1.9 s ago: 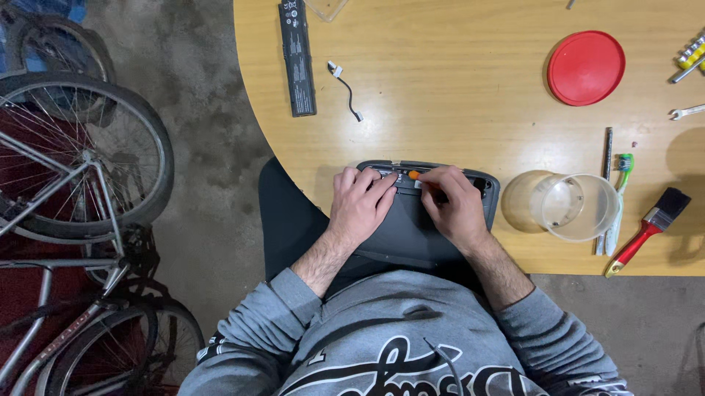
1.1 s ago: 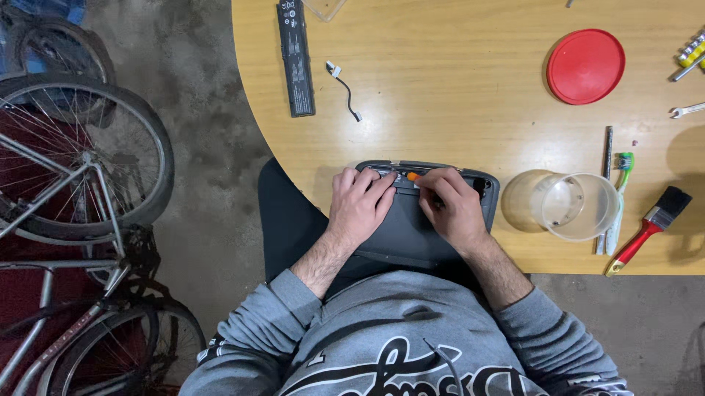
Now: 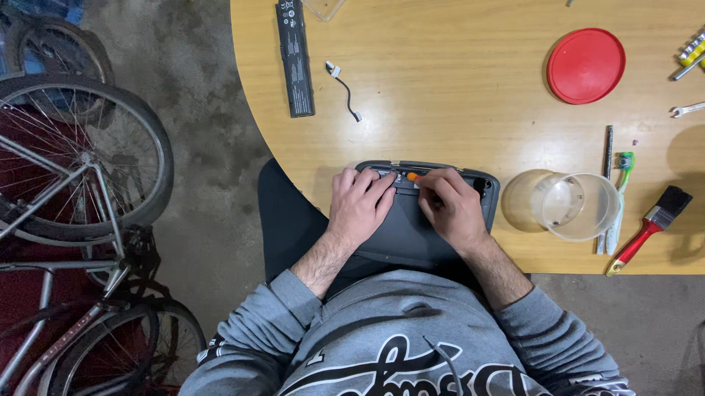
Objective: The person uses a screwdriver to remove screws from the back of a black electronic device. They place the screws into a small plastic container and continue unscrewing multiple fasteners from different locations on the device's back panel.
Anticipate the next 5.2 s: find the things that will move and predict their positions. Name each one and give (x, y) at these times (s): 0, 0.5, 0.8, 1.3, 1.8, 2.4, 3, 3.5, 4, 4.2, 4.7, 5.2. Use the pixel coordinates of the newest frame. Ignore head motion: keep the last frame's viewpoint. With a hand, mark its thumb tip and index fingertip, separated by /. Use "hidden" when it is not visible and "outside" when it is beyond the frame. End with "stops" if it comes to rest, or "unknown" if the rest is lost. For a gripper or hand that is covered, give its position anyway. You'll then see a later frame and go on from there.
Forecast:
orange-handled screwdriver: (419, 180) (419, 180) (420, 180) (422, 183) (422, 183) (402, 171) (402, 174) (407, 177) (397, 172) stops
right hand: (422, 187)/(418, 183) (422, 185)/(418, 181) (421, 184)/(417, 179) (422, 183)/(418, 177) (422, 181)/(420, 178) (412, 182)/(418, 174) (403, 171)/(426, 180) (401, 188)/(423, 178) (402, 175)/(411, 175) (396, 175)/(410, 172) (408, 177)/(424, 181) (404, 179)/(412, 170)

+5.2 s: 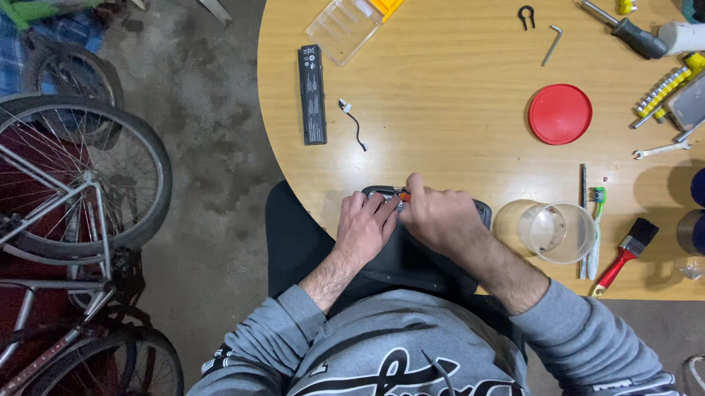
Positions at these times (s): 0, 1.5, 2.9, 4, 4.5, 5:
orange-handled screwdriver: (407, 197) (512, 302) (497, 294) stops
left hand: (397, 211)/(397, 201) (419, 237)/(423, 219) (404, 225)/(401, 219) stops
right hand: (408, 203)/(416, 195) (527, 277)/(508, 292) (505, 274)/(492, 284) (502, 274)/(490, 284) stops

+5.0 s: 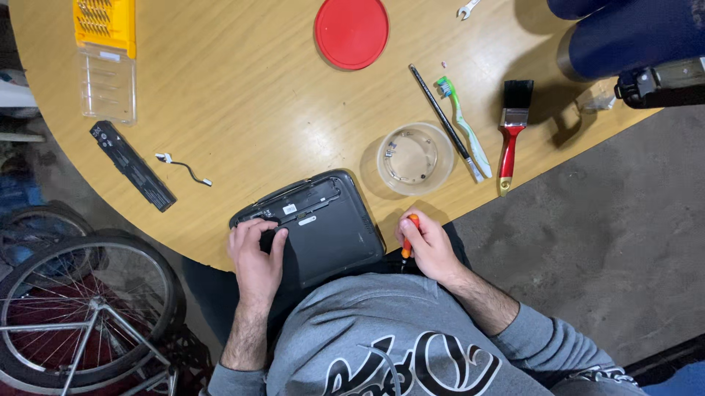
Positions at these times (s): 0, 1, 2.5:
orange-handled screwdriver: (408, 241) (437, 242) (368, 183)
left hand: (283, 230)/(276, 226) (284, 231)/(277, 227) (250, 239)/(234, 233)
right hand: (403, 219)/(399, 233) (434, 214)/(419, 200) (379, 186)/(365, 178)

